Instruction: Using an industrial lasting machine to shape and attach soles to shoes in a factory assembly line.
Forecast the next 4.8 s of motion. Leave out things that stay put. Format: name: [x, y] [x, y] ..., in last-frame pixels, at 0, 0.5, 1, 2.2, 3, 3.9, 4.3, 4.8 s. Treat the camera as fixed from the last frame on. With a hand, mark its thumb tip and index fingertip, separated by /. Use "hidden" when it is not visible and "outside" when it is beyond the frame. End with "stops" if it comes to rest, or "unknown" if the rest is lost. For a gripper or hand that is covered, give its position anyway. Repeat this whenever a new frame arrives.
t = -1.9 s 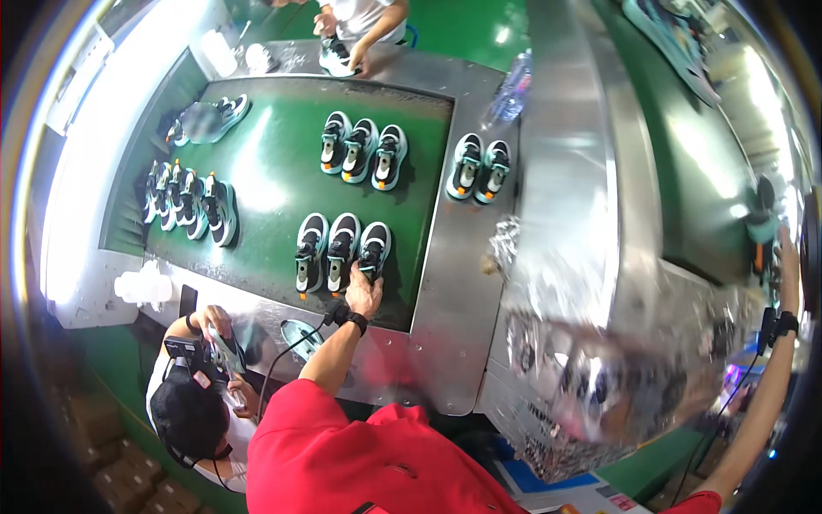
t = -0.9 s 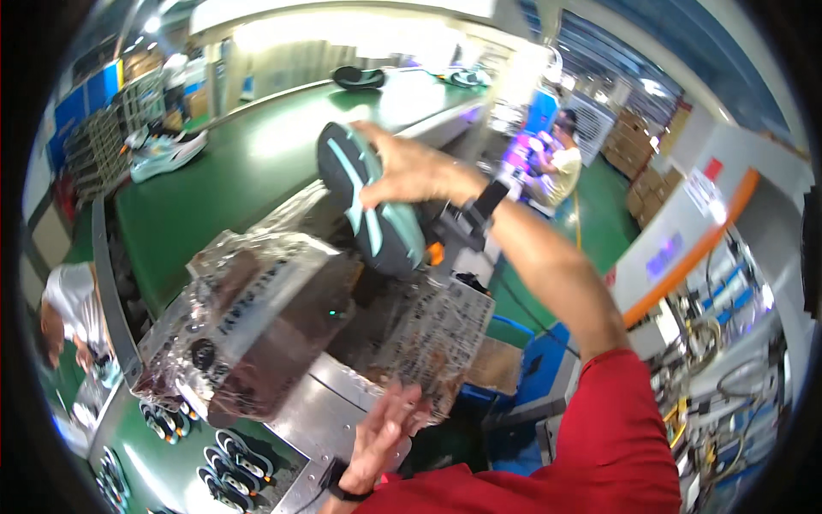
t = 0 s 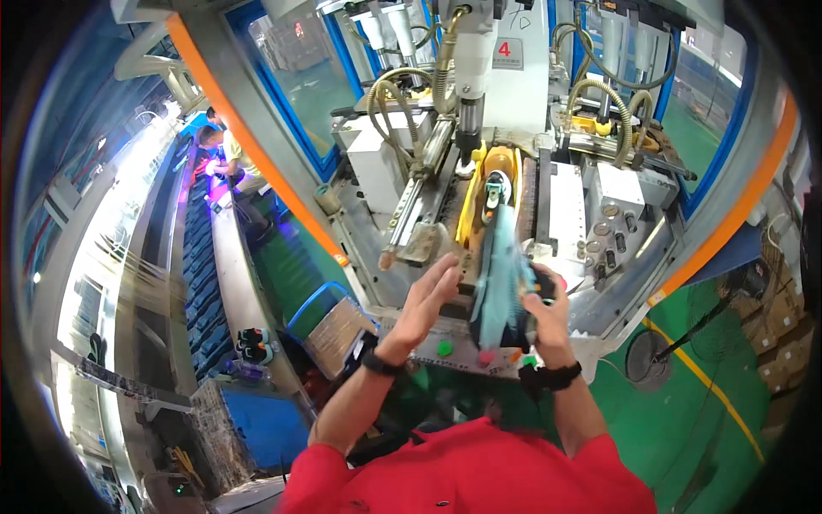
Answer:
black and turquoise sneaker: [501, 280] [628, 298] [517, 191] [475, 188] hidden hidden hidden hidden
black and turquoise sneaker: [496, 189] [494, 185] [442, 221] [355, 342] outside outside stops
black and turquoise sneaker: hidden hidden hidden hidden [92, 429] [126, 496] hidden [183, 446]
left hand: [449, 271]/[455, 259] [505, 207]/[480, 190] [435, 260]/[437, 255] [355, 382]/[353, 372] outside outside outside/[291, 510] [193, 457]/[201, 422]
right hand: [524, 295]/[535, 266] [639, 311]/[658, 295] [522, 182]/[537, 173] [423, 344]/[423, 340] [168, 364]/[159, 364] [121, 493]/[115, 484] unknown

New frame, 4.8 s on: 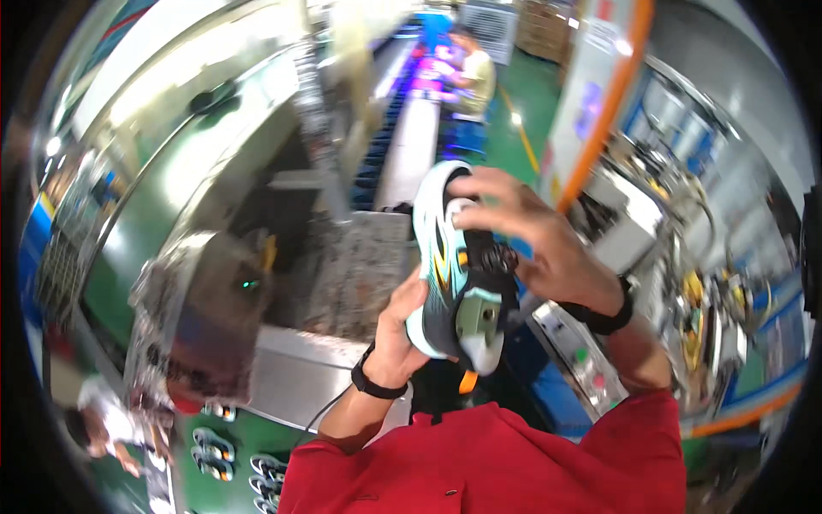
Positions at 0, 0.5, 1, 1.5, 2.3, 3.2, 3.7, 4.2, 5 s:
black and turquoise sneaker: [460, 267] [663, 320] [705, 388] [680, 308] [676, 294] [676, 294] hidden hidden hidden
black and turquoise sneaker: hidden [702, 301] [673, 289] [679, 286] [610, 297] [590, 341] [381, 431] [274, 453] [270, 462]
black and turquoise sneaker: hidden hidden hidden hidden hidden hidden [109, 218] [109, 218] [103, 246]
left hand: [421, 286]/[449, 256] [656, 322]/[650, 304] [664, 309]/[657, 287] [653, 299]/[649, 299] [575, 316]/[570, 312] [561, 365]/[556, 359] [378, 433]/[376, 437] [298, 450]/[284, 461] [297, 460]/[283, 474]
right hand: [488, 257]/[465, 220] [662, 337]/[667, 330] [708, 397]/[716, 396] [691, 297]/[695, 303] [596, 334]/[599, 330] [553, 354]/[557, 344] [556, 275]/[557, 262] [152, 153]/[124, 148] [102, 253]/[89, 244]

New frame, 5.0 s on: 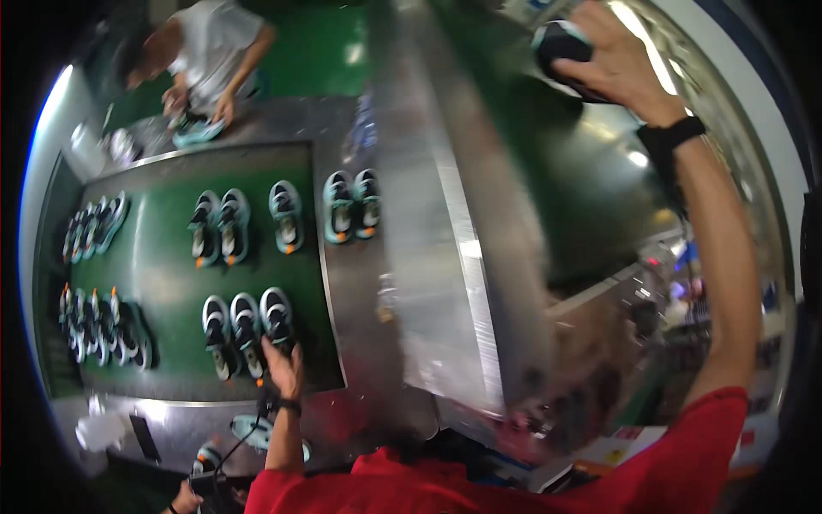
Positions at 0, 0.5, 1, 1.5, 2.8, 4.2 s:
black and turquoise sneaker: [569, 57] [758, 389] outside outside outside hidden
black and turquoise sneaker: hidden hidden outside outside [561, 509] [298, 319]
left hand: [294, 348]/[265, 335] [578, 472]/[599, 411] outside outside outside/[549, 507] [317, 341]/[291, 327]

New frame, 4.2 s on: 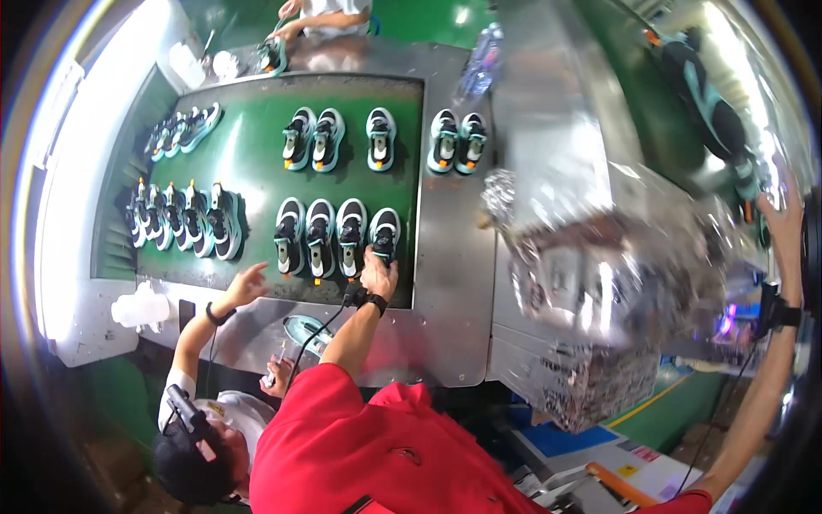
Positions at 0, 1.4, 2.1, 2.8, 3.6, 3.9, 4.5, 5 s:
black and turquoise sneaker: [383, 236] hidden hidden hidden hidden hidden [353, 223] [353, 223]
black and turquoise sneaker: [704, 98] outside outside outside outside outside hidden hidden
black and turquoise sneaker: hidden hidden outside outside [537, 511] [523, 505] [467, 425] [420, 223]
left hand: [396, 261]/[374, 243] outside outside outside outside/[536, 506] [515, 511]/[517, 501] [461, 430]/[453, 427] [420, 224]/[414, 230]
right hand: [773, 192]/[780, 166] outside outside outside [504, 505]/[505, 506] [500, 487]/[503, 486] [554, 493]/[560, 492] [776, 277]/[778, 269]

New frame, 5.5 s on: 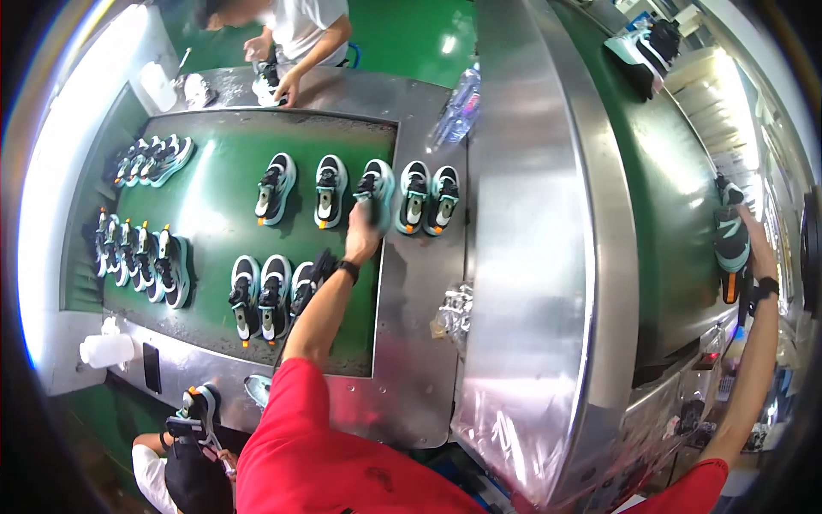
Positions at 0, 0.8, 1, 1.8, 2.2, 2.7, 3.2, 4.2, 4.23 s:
black and turquoise sneaker: [732, 242] hidden outside outside outside outside outside stops
left hand: [372, 228]/[357, 202] outside/[624, 479] outside outside outside outside outside outside outside

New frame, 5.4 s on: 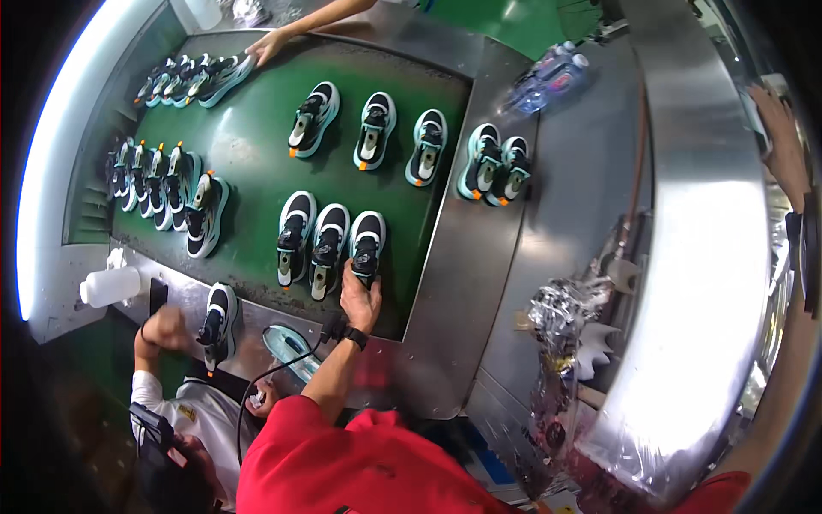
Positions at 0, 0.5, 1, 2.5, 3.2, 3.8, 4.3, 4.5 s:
black and turquoise sneaker: [366, 247] [369, 242] [361, 231] stops
black and turquoise sneaker: hidden hidden hidden outside outside [446, 498] [419, 328] [421, 233]
black and turquoise sneaker: hidden [781, 218] outside outside outside hidden hidden hidden
left hand: [374, 279]/[349, 259] [371, 279]/[355, 250] outside/[593, 494] outside outside [439, 501]/[437, 494] [415, 334]/[412, 328] [425, 238]/[419, 234]
right hand: [773, 143]/[755, 90] [778, 236]/[793, 201] unknown

